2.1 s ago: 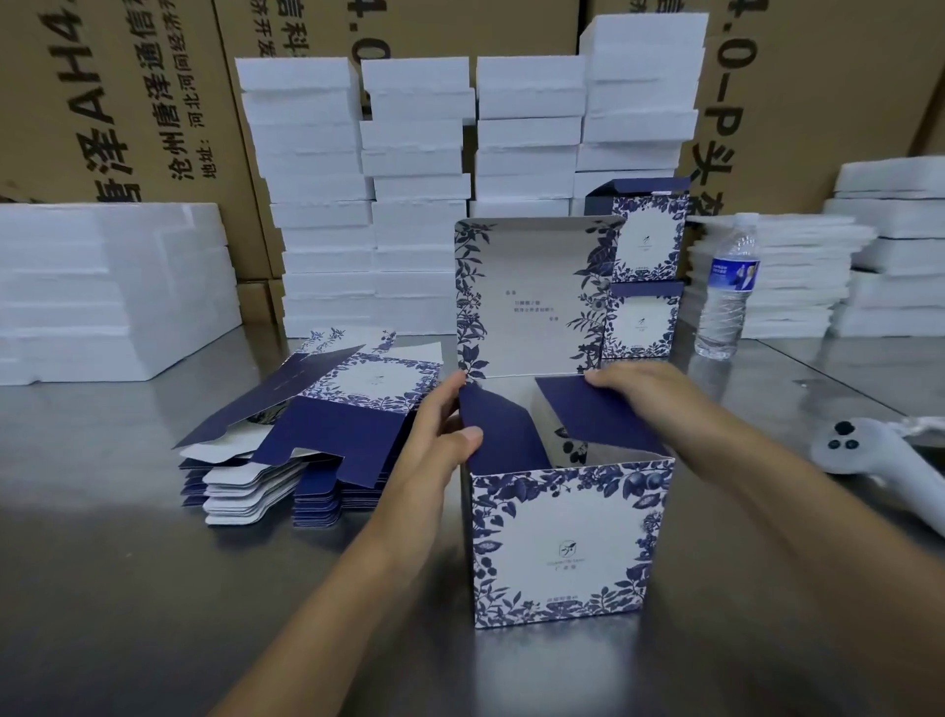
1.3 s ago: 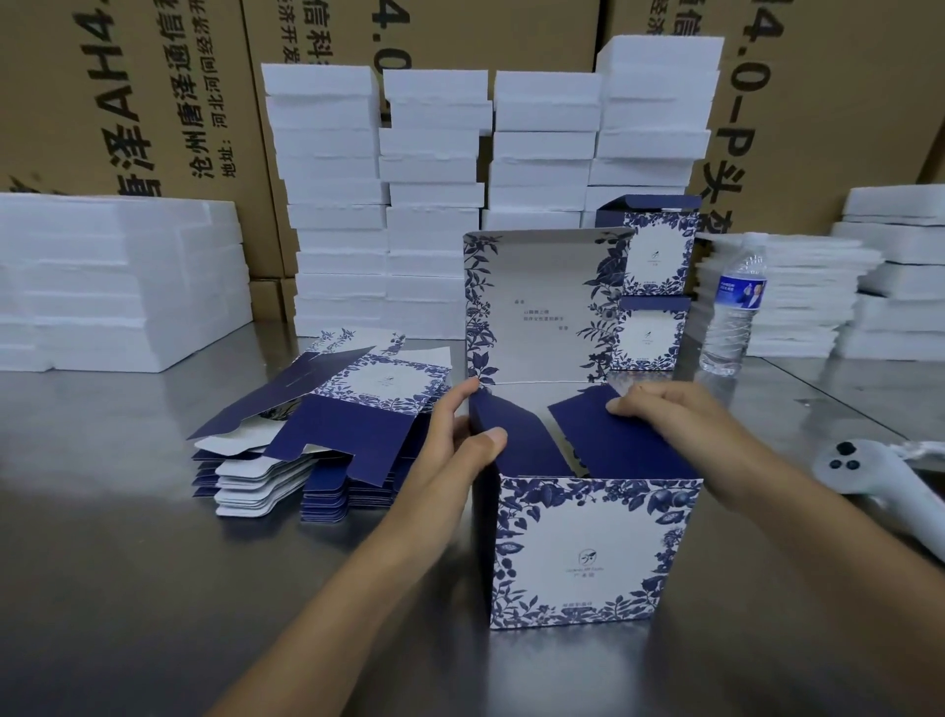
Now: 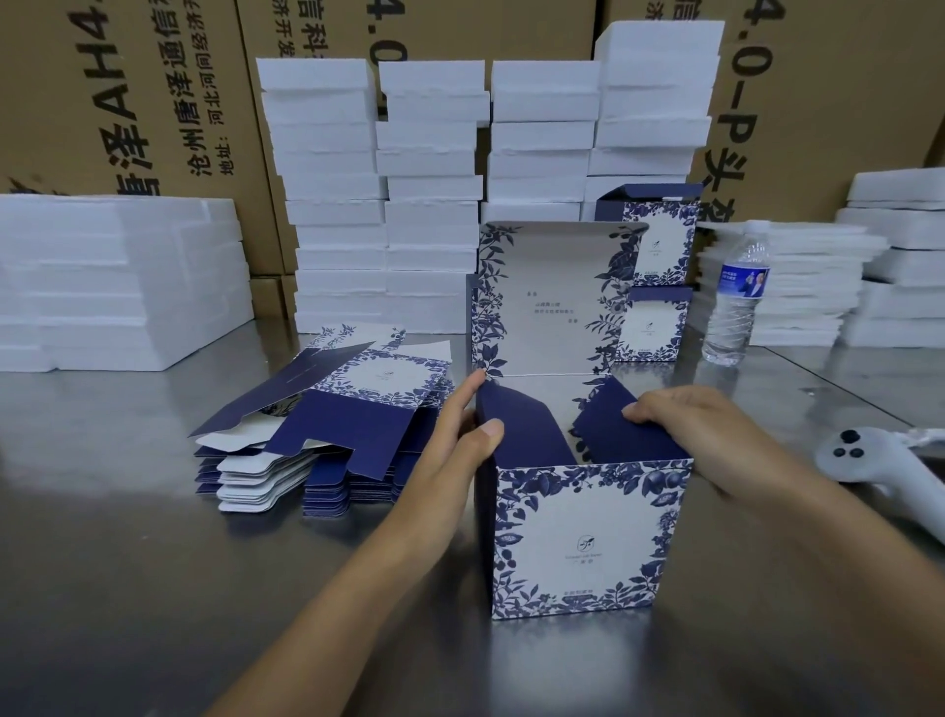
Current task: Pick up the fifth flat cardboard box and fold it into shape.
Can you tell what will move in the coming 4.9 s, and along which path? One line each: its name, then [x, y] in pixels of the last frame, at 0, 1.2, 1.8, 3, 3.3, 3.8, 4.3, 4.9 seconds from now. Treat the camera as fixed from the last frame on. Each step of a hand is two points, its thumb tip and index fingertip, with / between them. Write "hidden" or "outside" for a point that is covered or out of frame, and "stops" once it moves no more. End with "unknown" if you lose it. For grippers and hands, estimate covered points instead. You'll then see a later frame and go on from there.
navy and white floral cardboard box: [573, 480] [578, 481] [583, 479] [612, 524] [594, 526] [592, 532] [595, 537] [605, 552]
left hand: [501, 419]/[498, 366] [502, 412]/[491, 357] [523, 420]/[476, 345] [532, 426]/[527, 385] [515, 418]/[517, 386] [554, 395]/[550, 422] [564, 394]/[551, 410] [519, 397]/[523, 414]
right hand: [616, 406]/[612, 440] [644, 453]/[681, 484] [655, 412]/[664, 469] [575, 369]/[576, 391] [560, 390]/[575, 409] [560, 400]/[584, 405] [576, 406]/[586, 424] [578, 403]/[596, 415]

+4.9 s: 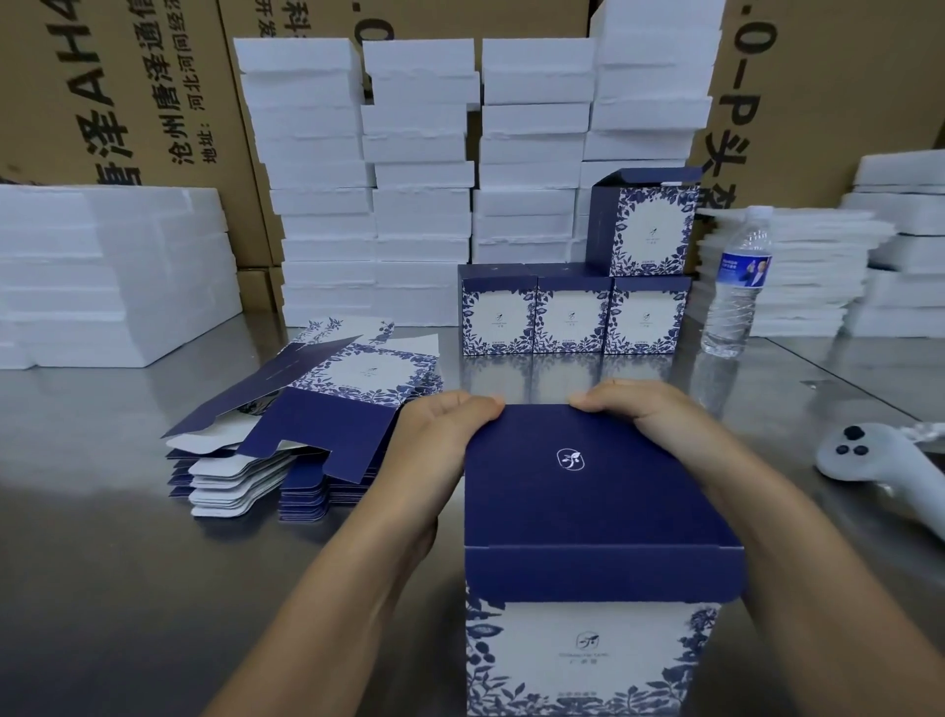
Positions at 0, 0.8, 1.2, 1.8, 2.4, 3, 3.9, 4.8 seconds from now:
navy and white floral cardboard box: [591, 562] [590, 555] [589, 548] [575, 513] [535, 472] [531, 465] [525, 461] [520, 456]
left hand: [501, 396]/[505, 414] [486, 395]/[477, 427] [471, 390]/[468, 432] [536, 423]/[526, 410] [519, 417]/[520, 398] [515, 420]/[519, 414] [498, 421]/[499, 408] [471, 413]/[479, 407]
right hand: [565, 402]/[583, 414] [581, 385]/[595, 419] [589, 375]/[586, 405] [635, 366]/[646, 403] [568, 390]/[554, 387] [534, 412]/[533, 404] [556, 411]/[548, 397] [585, 396]/[563, 399]

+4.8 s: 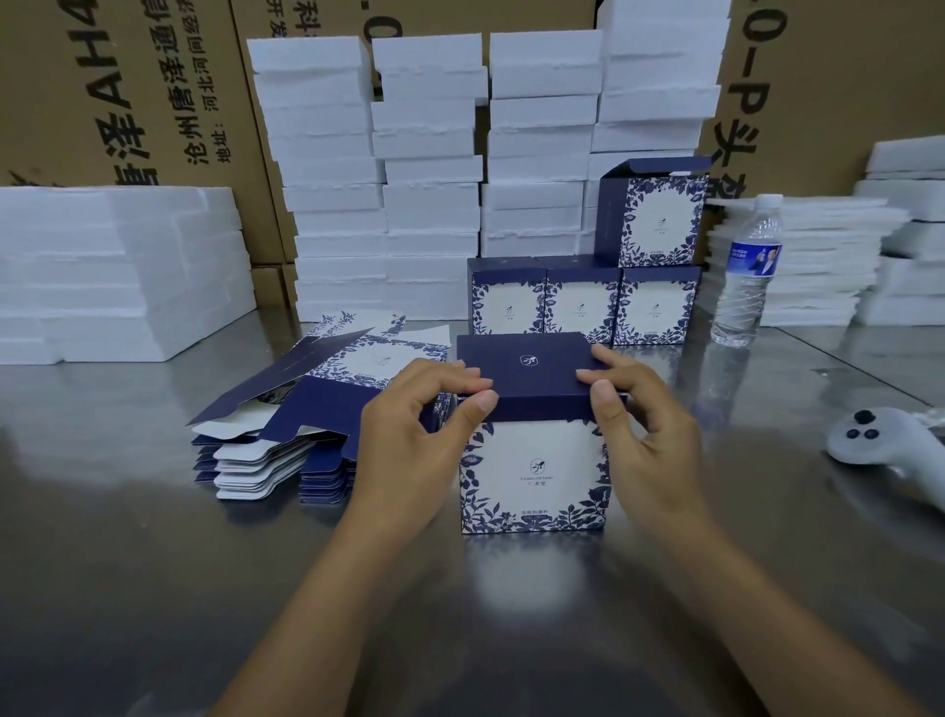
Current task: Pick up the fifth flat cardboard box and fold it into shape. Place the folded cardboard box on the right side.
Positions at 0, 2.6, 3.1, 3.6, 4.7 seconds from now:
navy and white floral cardboard box: [533, 436] hidden hidden [580, 218] [580, 218]

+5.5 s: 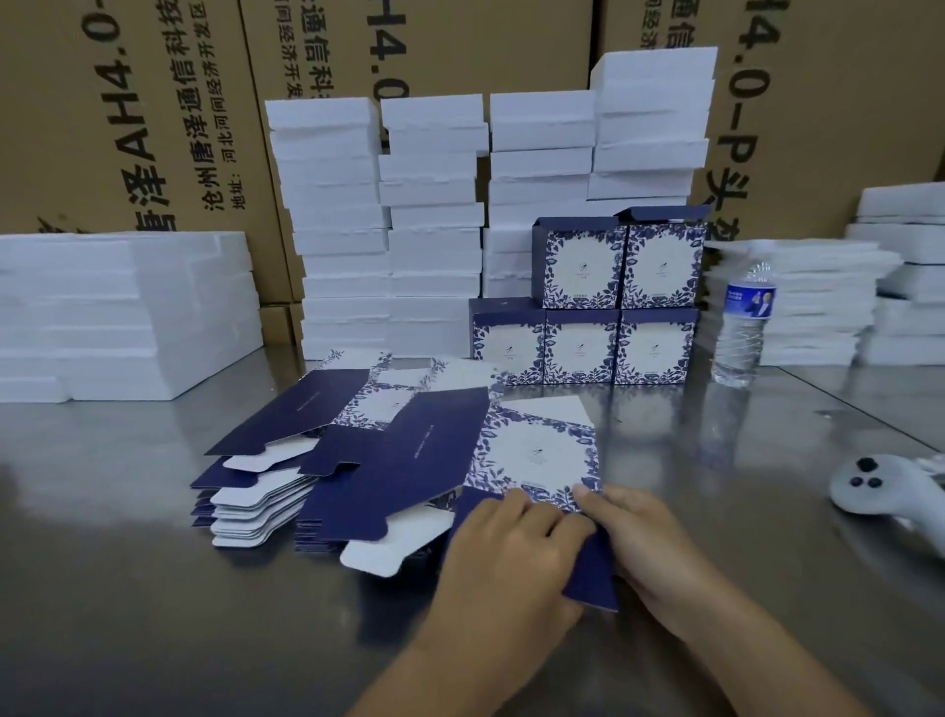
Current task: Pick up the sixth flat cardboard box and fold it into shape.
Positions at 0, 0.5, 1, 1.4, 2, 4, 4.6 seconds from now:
navy and white floral cardboard box: [470, 466] [553, 423] [533, 451] [524, 473] [530, 513] [541, 517] [541, 544]
left hand: [591, 602]/[590, 545] [395, 419]/[406, 435] [409, 455]/[422, 486] [394, 441]/[391, 492] [396, 446]/[395, 486] [473, 483]/[407, 439] [400, 440]/[398, 487]
right hand: [566, 482]/[547, 509] [650, 459]/[623, 448] [650, 461]/[628, 495] [640, 462]/[620, 491] [648, 468]/[634, 497] [683, 425]/[638, 441] [648, 458]/[633, 495]

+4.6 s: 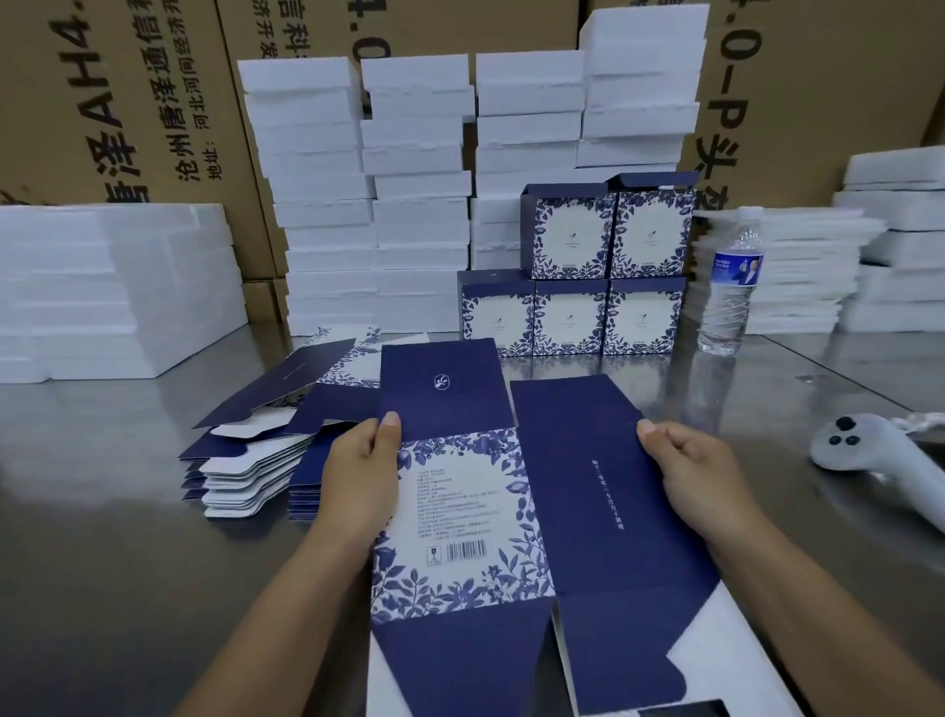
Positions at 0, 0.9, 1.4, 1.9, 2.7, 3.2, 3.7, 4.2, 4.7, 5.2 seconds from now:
navy and white floral cardboard box: [532, 510] [521, 474] [512, 456] [515, 441] [519, 413] [508, 403] [523, 398] [540, 418] [563, 409] [510, 414]
left hand: [390, 409]/[390, 456] [376, 405]/[374, 450] [365, 402]/[380, 442] [377, 405]/[381, 451] [380, 401]/[383, 455] [370, 399]/[395, 440] [391, 405]/[403, 452] [468, 435]/[483, 398] [484, 484]/[476, 397] [488, 458]/[456, 393]
right hand: [636, 422]/[621, 457] [627, 415]/[629, 464] [628, 421]/[629, 466] [634, 415]/[619, 454] [641, 419]/[625, 457] [628, 425]/[609, 464] [625, 428]/[626, 418] [576, 462]/[573, 461] [608, 436]/[605, 462] [575, 455]/[567, 449]

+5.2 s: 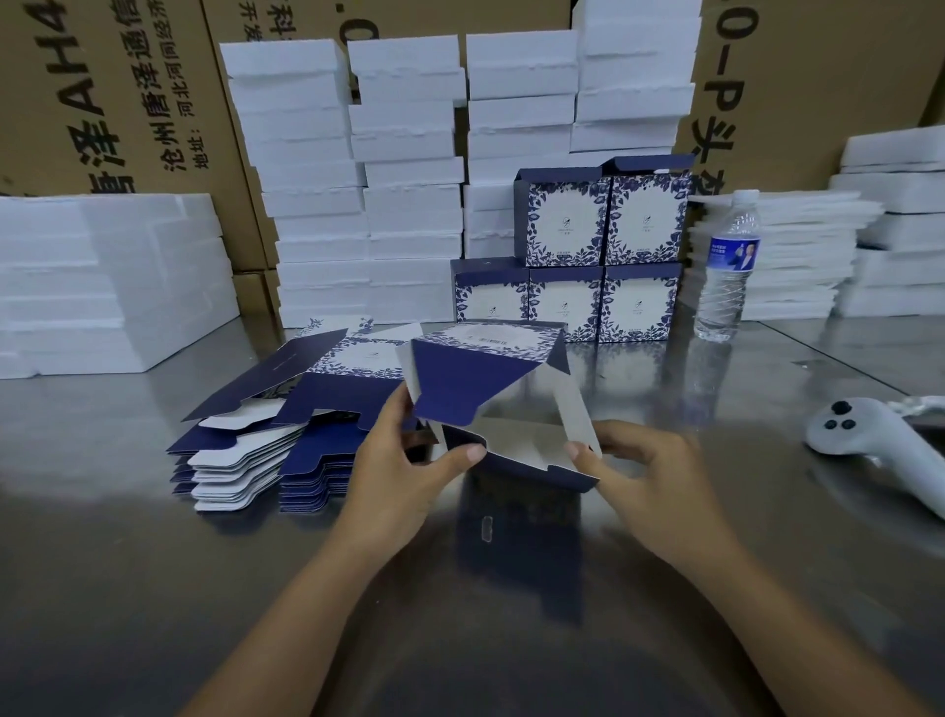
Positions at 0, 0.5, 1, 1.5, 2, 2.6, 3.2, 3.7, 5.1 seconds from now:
navy and white floral cardboard box: [502, 402] [512, 406] [520, 399] [519, 384] [527, 350] [533, 358] [508, 367] [516, 359] [516, 385]
left hand: [480, 446]/[447, 381] [451, 411]/[465, 418] [451, 414]/[462, 466] [484, 437]/[475, 420] [474, 428]/[460, 432] [495, 432]/[471, 415] [509, 444]/[504, 443] [511, 444]/[492, 432] [501, 454]/[483, 432]
right hand: [568, 442]/[560, 437] [595, 407]/[586, 430] [582, 419]/[573, 496] [583, 424]/[566, 466] [584, 410]/[573, 453] [559, 420]/[554, 471] [536, 434]/[531, 491] [519, 448]/[518, 486] [564, 429]/[589, 489]

